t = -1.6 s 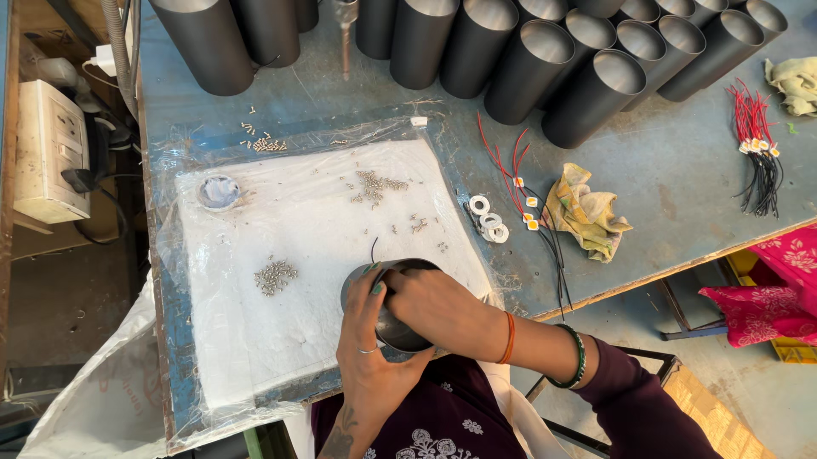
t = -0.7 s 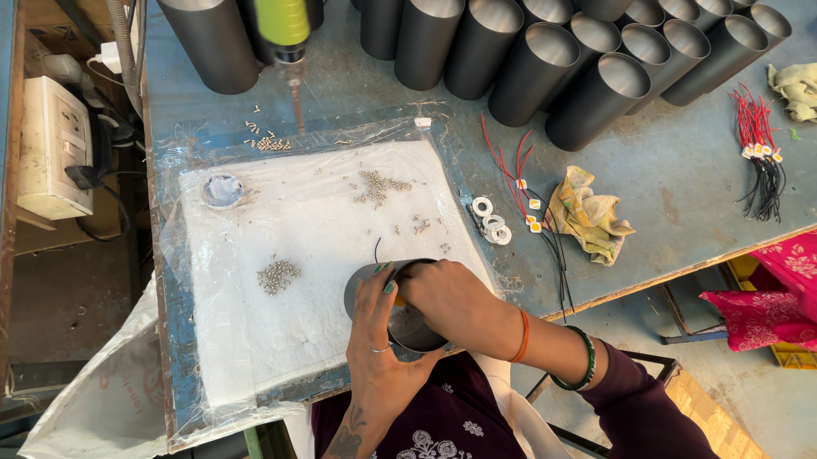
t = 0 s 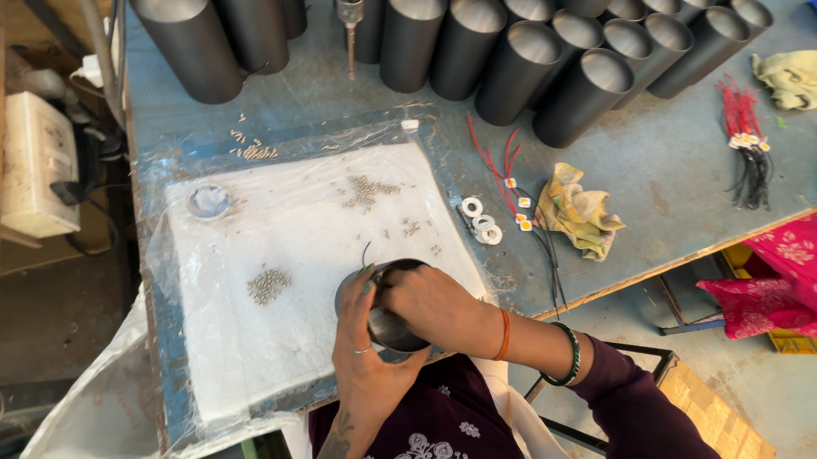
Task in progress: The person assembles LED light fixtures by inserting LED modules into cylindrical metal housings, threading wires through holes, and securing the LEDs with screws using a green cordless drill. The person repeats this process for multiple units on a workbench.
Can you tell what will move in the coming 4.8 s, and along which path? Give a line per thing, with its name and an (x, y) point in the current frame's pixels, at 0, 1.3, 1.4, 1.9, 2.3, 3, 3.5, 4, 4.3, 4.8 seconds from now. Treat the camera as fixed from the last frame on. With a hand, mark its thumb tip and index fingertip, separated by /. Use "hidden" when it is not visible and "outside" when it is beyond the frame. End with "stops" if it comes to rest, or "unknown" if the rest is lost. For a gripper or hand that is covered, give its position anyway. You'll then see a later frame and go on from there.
black cylindrical metal housing: (388, 306) (392, 277) (388, 285) (378, 302) (385, 299) (386, 295) (387, 296) (382, 294) stops
white plastic retaining ring: hidden (456, 263) (451, 268) (435, 278) (457, 232) (378, 293) (380, 297) (381, 296) (377, 297) (375, 302)
yellow LED module with wires: hidden (385, 283) (381, 289) (374, 301) (377, 300) (382, 294) (384, 297) (381, 296) (375, 298) (374, 300)
left hand: (432, 337)/(370, 282) (404, 319)/(345, 261) (403, 324)/(348, 266) (396, 335)/(334, 275) (402, 334)/(341, 272) (404, 334)/(349, 268) (405, 336)/(349, 267) (396, 333)/(337, 267) (382, 356)/(373, 314) (356, 345)/(363, 330)
right hand: (398, 314)/(388, 305) (439, 270)/(442, 248) (444, 279)/(442, 257) (436, 293)/(430, 268) (458, 251)/(459, 215) (393, 308)/(395, 296) (396, 305)/(400, 295) (393, 292)/(380, 274) (403, 366)/(401, 312) (398, 354)/(392, 311)

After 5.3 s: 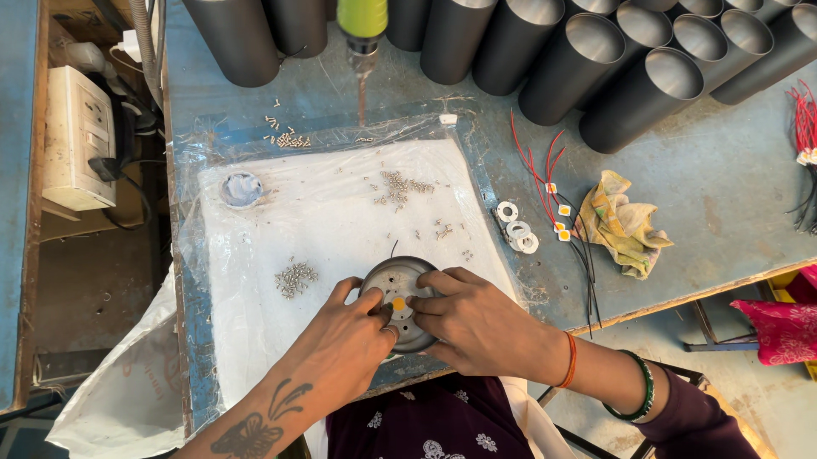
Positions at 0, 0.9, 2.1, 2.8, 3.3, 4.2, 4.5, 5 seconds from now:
left hand: (367, 352)/(372, 348) (363, 356)/(357, 362) (354, 373)/(344, 340) (341, 357)/(339, 348) (348, 354)/(347, 341) (371, 363)/(364, 343) (365, 360)/(361, 350) (358, 349)/(358, 347)
right hand: (436, 357)/(428, 324) (438, 354)/(433, 319) (437, 353)/(434, 321) (435, 359)/(429, 317) (438, 356)/(424, 309) (442, 352)/(448, 324) stops

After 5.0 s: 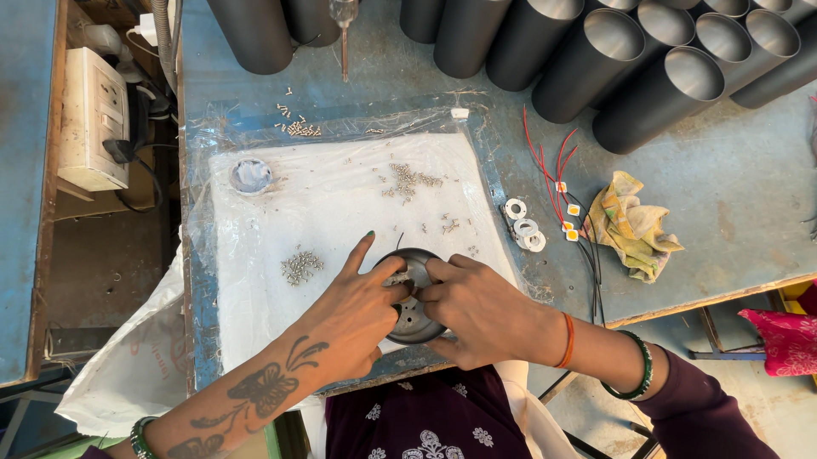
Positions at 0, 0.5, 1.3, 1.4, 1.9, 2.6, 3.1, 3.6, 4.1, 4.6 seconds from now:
green electric screwdriver: (343, 13) (343, 13) (343, 13) (343, 13) (343, 13) (343, 13) (343, 13) (343, 13) (343, 13) outside
small silver screw: hidden hidden (434, 175) (437, 177) (413, 156) (371, 120) (380, 132) (357, 143) (359, 126) (358, 106)
left hand: (360, 340)/(360, 338) (365, 344)/(360, 332) (372, 338)/(367, 326) (371, 339)/(364, 328) (370, 339)/(362, 326) (375, 333)/(370, 321) (377, 332)/(369, 321) (377, 327)/(370, 316) (379, 328)/(371, 316) (372, 325)/(372, 317)
right hand: (439, 349)/(447, 320) (449, 190)/(439, 183) (435, 175)/(437, 173) (442, 180)/(441, 175) (418, 202)/(420, 200) (362, 118)/(360, 97) (382, 135)/(377, 111) (356, 148)/(352, 129) (360, 131)/(356, 110) outside

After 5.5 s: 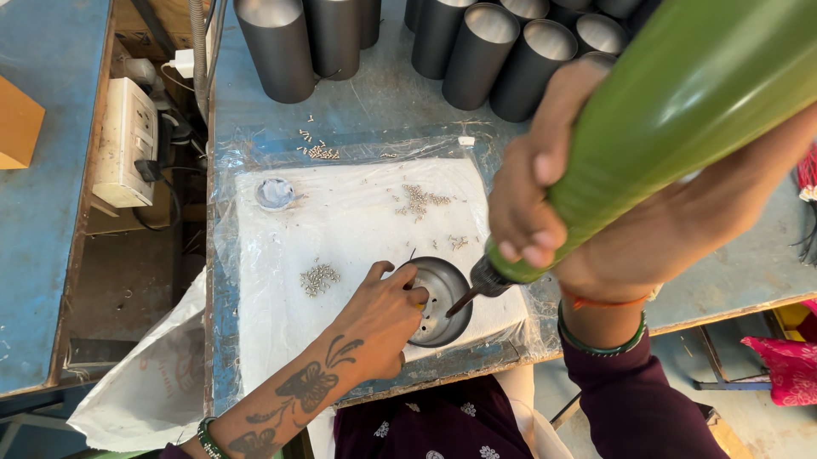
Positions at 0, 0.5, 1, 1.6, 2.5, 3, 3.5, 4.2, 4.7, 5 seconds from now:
green electric screwdriver: (657, 121) (609, 184) (584, 206) (583, 203) (674, 136) (675, 139) (775, 109) outside (661, 138) (629, 136)
small silver screw: (448, 315) (428, 315) hidden hidden hidden hidden hidden hidden hidden hidden
left hand: (384, 345)/(388, 335) (383, 348)/(391, 339) (386, 347)/(391, 339) (392, 351)/(396, 330) (336, 275)/(334, 262) (331, 266)/(333, 265) (350, 231)/(353, 223) (370, 257)/(358, 240) (376, 326)/(345, 318) (382, 329)/(358, 316)
right hand: outside/(577, 196) (657, 227)/(487, 245) (608, 243)/(471, 260) (629, 240)/(470, 248) (747, 199)/(535, 227) (738, 191)/(526, 220) (587, 187)/(448, 208) (621, 178)/(460, 206) (732, 184)/(506, 219) (711, 180)/(489, 214)

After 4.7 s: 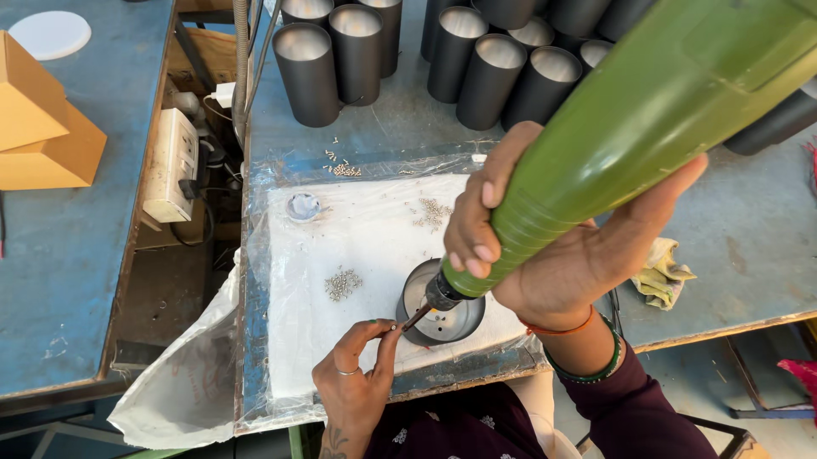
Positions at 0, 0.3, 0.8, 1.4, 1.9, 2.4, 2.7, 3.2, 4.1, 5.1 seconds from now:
green electric screwdriver: (625, 128) (606, 124) (607, 124) (605, 122) (630, 112) (568, 163) (561, 169) (521, 185) (589, 203) (581, 245)
small silver screw: (401, 329) (397, 328) (394, 327) (394, 324) (410, 309) (430, 290) (430, 290) (427, 281) hidden hidden
left hand: (395, 330)/(366, 320) (400, 333)/(378, 318) (401, 333)/(375, 291) (401, 331)/(354, 283) (421, 335)/(337, 275) (446, 355)/(370, 265) (447, 355)/(379, 267) (454, 359)/(413, 278) stops
right hand: (714, 178)/(512, 215) (695, 175)/(497, 211) (695, 177)/(498, 214) (692, 179)/(496, 210) (744, 155)/(521, 201) (614, 204)/(493, 203) (603, 216)/(484, 215) (552, 226)/(449, 221) (627, 245)/(495, 232) (607, 276)/(480, 268)

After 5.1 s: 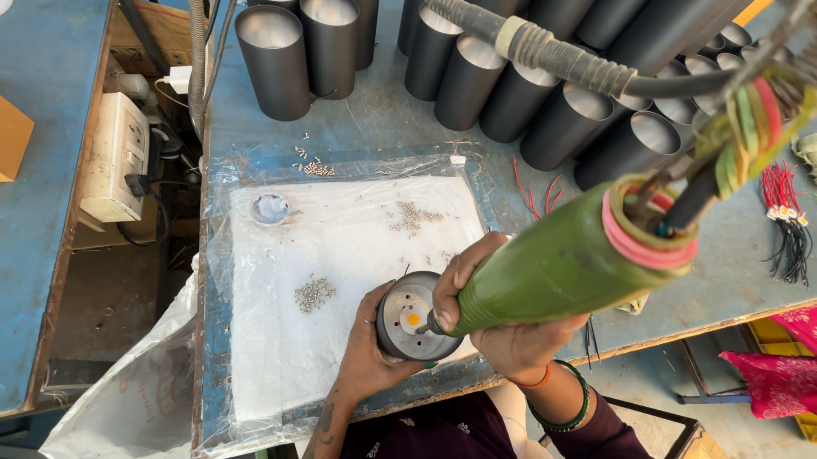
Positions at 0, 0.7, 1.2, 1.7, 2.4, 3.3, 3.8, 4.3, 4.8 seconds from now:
black cylindrical metal housing: (419, 317) (418, 311) (412, 308) (337, 216) (408, 71) (398, 88) (407, 77) (381, 41) (381, 41)
white plastic retaining ring: (414, 319) (412, 313) (408, 313) (343, 220) hidden hidden hidden hidden hidden
yellow LED module with wires: (414, 319) (412, 313) (408, 313) (343, 220) hidden hidden hidden hidden hidden
green electric screwdriver: (568, 261) (591, 228) (631, 91) outside stops
left hand: (429, 365)/(392, 285) (431, 358)/(388, 280) (435, 345)/(367, 277) (373, 245)/(290, 182) (438, 83)/(370, 29) (479, 220)/(484, 191) (429, 113)/(360, 80) (411, 68)/(386, 66) (497, 111)/(496, 105)
right hand: (600, 301)/(464, 284) (609, 245)/(490, 257) (655, 181)/(566, 130) (448, 237)/(449, 228) (426, 254)/(426, 263) (412, 264)/(413, 259) (409, 255)/(413, 260) unknown

